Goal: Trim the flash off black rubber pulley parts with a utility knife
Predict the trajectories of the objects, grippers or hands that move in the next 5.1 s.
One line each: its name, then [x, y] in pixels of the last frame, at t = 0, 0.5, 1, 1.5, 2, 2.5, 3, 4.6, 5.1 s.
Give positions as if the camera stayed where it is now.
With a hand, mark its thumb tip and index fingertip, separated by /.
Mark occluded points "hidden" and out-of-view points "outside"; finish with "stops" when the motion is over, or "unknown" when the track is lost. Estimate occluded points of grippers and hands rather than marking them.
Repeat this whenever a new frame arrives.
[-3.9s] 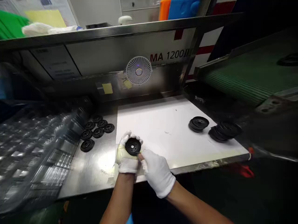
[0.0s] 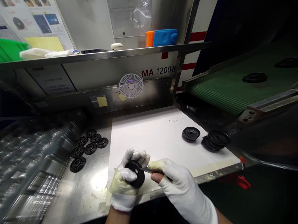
black rubber pulley: [135, 174] [135, 171] [141, 168] [144, 172] [138, 169] [137, 167] [135, 176] hidden hidden
black rubber pulley: [78, 164] [78, 164] [78, 164] [78, 164] [78, 164] [78, 164] [78, 164] [68, 157] [100, 164]
metal utility knife: [153, 170] [161, 188] [158, 169] [157, 166] [171, 151] [169, 167] [168, 167] hidden hidden
left hand: [133, 176]/[130, 151] [127, 162]/[133, 148] [129, 154]/[138, 148] [133, 160]/[141, 152] [129, 155]/[135, 152] [129, 155]/[133, 152] [124, 165]/[136, 158] [93, 146]/[89, 140] unknown
right hand: [155, 173]/[148, 169] [156, 193]/[161, 193] [148, 169]/[147, 168] [149, 165]/[151, 171] [161, 151]/[163, 144] [162, 157]/[163, 146] [162, 158]/[161, 152] unknown

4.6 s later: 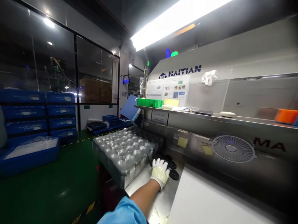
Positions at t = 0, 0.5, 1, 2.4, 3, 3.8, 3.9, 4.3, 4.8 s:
black rubber pulley: [154, 164] [179, 190] outside [226, 221] [223, 222] [221, 223] outside [221, 223] [220, 221]

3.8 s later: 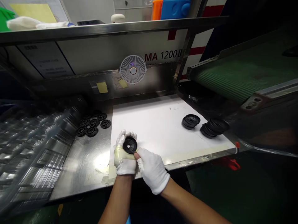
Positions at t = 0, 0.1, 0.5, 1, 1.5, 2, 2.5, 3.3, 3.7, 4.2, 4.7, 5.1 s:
black rubber pulley: [130, 146] [130, 146] [129, 146] [128, 147] [128, 148] [130, 150] [131, 152] [129, 151] [129, 151] [127, 150] [133, 145] [128, 148]
metal utility knife: [136, 154] [137, 152] [135, 154] [135, 154] [134, 156] [138, 154] [140, 154] [139, 158] [138, 159] [141, 161] [160, 161] [173, 162]
left hand: [125, 136]/[123, 133] [127, 138]/[127, 132] [123, 137]/[120, 133] [122, 136]/[122, 135] [122, 139]/[120, 136] [124, 138]/[124, 138] [126, 139]/[126, 138] [124, 142]/[126, 138] [124, 142]/[125, 138] [121, 140]/[122, 136] [124, 141]/[127, 131] [120, 139]/[128, 134]
right hand: [137, 154]/[138, 158] [139, 153]/[140, 156] [136, 155]/[137, 159] [137, 156]/[137, 160] [137, 158]/[137, 163] [140, 156]/[140, 160] [141, 157]/[140, 160] [142, 160]/[140, 165] [140, 161]/[141, 165] [141, 160]/[145, 172] unknown

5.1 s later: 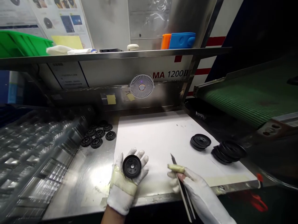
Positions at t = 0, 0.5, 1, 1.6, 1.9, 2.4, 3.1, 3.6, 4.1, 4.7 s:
black rubber pulley: [132, 166] [141, 171] [144, 169] [143, 176] [142, 177] [143, 178] [143, 179] [142, 179] [143, 177] [145, 178]
metal utility knife: [183, 190] [195, 181] [178, 166] [170, 169] [169, 172] [170, 172] [169, 172] [166, 171] [166, 168] [172, 175]
left hand: [125, 155]/[133, 149] [131, 161]/[143, 156] [133, 164]/[143, 157] [134, 162]/[144, 163] [134, 162]/[141, 174] [135, 164]/[146, 176] [135, 162]/[146, 177] [134, 163]/[147, 178] [131, 162]/[147, 172] [143, 181]/[143, 171]
right hand: [177, 172]/[169, 165] [175, 169]/[169, 165] [156, 168]/[157, 171] [146, 170]/[150, 177] [145, 174]/[149, 185] [145, 173]/[149, 180] [145, 172]/[150, 187] [144, 173]/[149, 192] [147, 173]/[152, 189] [155, 173]/[161, 184]

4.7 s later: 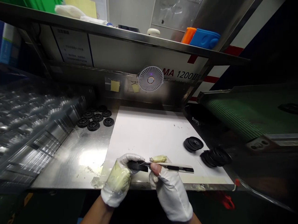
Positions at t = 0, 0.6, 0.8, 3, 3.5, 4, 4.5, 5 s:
black rubber pulley: [138, 166] [139, 168] [139, 167] hidden [87, 135] stops
black rubber pulley: [195, 143] [195, 143] [195, 143] [212, 147] [148, 193] [129, 159] [129, 163] [133, 159]
metal utility knife: [169, 167] [176, 175] [175, 175] hidden [154, 177] [151, 165] [144, 164] [140, 169]
right hand: [154, 162]/[157, 173] [153, 167]/[157, 178] [152, 168]/[154, 181] [213, 135]/[214, 134] [158, 184]/[156, 183] [154, 169]/[152, 179] [147, 166]/[145, 172] [142, 172]/[140, 176]

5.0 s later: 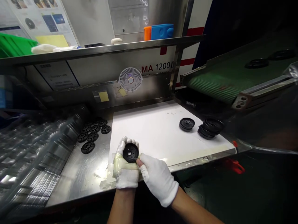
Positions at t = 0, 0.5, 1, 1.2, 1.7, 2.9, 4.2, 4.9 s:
black rubber pulley: [131, 153] [128, 157] [128, 158] [127, 156] [129, 156] [128, 160] stops
metal utility knife: [138, 160] [137, 162] [136, 160] [134, 163] [135, 164] [137, 161] [137, 165] [134, 170]
left hand: [126, 142]/[124, 140] [123, 145]/[123, 145] [121, 147]/[120, 144] [120, 146]/[119, 141] [122, 146]/[123, 142] [123, 149]/[121, 146] [123, 152]/[125, 146] [124, 150]/[124, 147]
right hand: [140, 161]/[141, 166] [139, 162]/[139, 167] [139, 162]/[139, 168] [137, 164]/[137, 169] [139, 165]/[138, 170] [140, 164]/[138, 169] [141, 168]/[140, 173] [137, 172]/[137, 179]

